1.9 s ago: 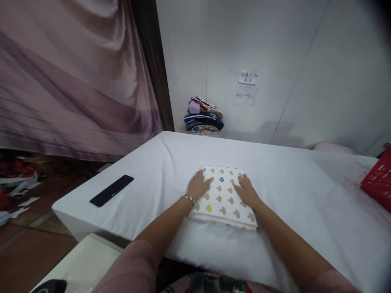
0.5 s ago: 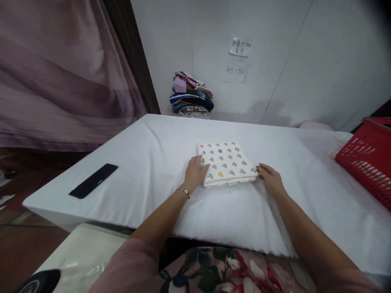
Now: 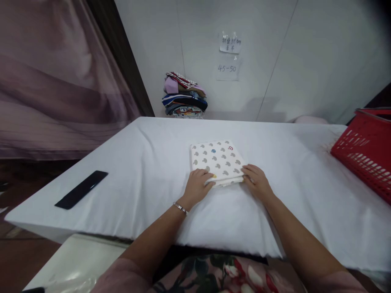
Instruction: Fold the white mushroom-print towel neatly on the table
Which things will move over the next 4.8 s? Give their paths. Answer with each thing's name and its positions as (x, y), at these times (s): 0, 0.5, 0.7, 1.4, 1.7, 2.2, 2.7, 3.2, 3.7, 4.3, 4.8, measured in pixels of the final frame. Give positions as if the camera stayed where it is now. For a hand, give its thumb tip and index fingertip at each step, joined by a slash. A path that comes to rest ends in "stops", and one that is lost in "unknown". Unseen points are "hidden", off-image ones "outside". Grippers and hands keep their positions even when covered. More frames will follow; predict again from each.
left hand: (214, 182)/(215, 177) (212, 179)/(215, 178) (213, 183)/(215, 182) (212, 184)/(215, 183) (213, 186)/(215, 181) (211, 186)/(213, 185) (211, 189)/(211, 186) (208, 186)/(209, 189) (211, 185)/(211, 186) (207, 179)/(207, 185) (200, 164)/(195, 161)
right hand: (245, 176)/(240, 170) (244, 176)/(237, 171) (243, 179)/(236, 175) (237, 182)/(230, 179) (237, 184)/(230, 179) (240, 184)/(234, 179) (240, 186)/(235, 178) (239, 185)/(234, 178) (223, 191)/(218, 180) (231, 170)/(229, 163) (233, 158)/(236, 155)

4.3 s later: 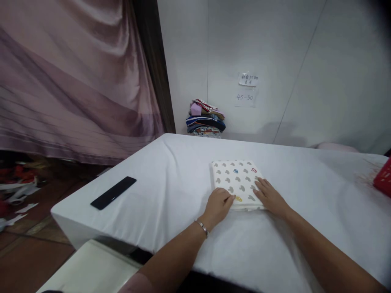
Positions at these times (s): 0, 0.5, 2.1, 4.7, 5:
left hand: (233, 195)/(232, 202) (222, 180)/(217, 176) (218, 178)/(215, 178) (218, 174)/(209, 166) (218, 183)/(208, 174)
right hand: (255, 191)/(253, 183) (257, 178)/(259, 176) (241, 180)/(243, 173) (258, 187)/(262, 180) (258, 195)/(263, 187)

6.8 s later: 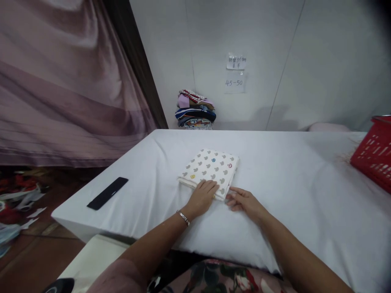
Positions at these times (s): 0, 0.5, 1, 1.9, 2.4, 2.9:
left hand: (212, 196)/(220, 188) (210, 194)/(219, 188) (191, 187)/(198, 180) (191, 189)/(198, 180) (190, 189)/(197, 180) (187, 198)/(197, 187)
right hand: (231, 193)/(229, 188) (238, 162)/(236, 153) (243, 176)/(240, 170) (245, 176)/(241, 173) (244, 176)/(241, 177) (243, 185)/(236, 177)

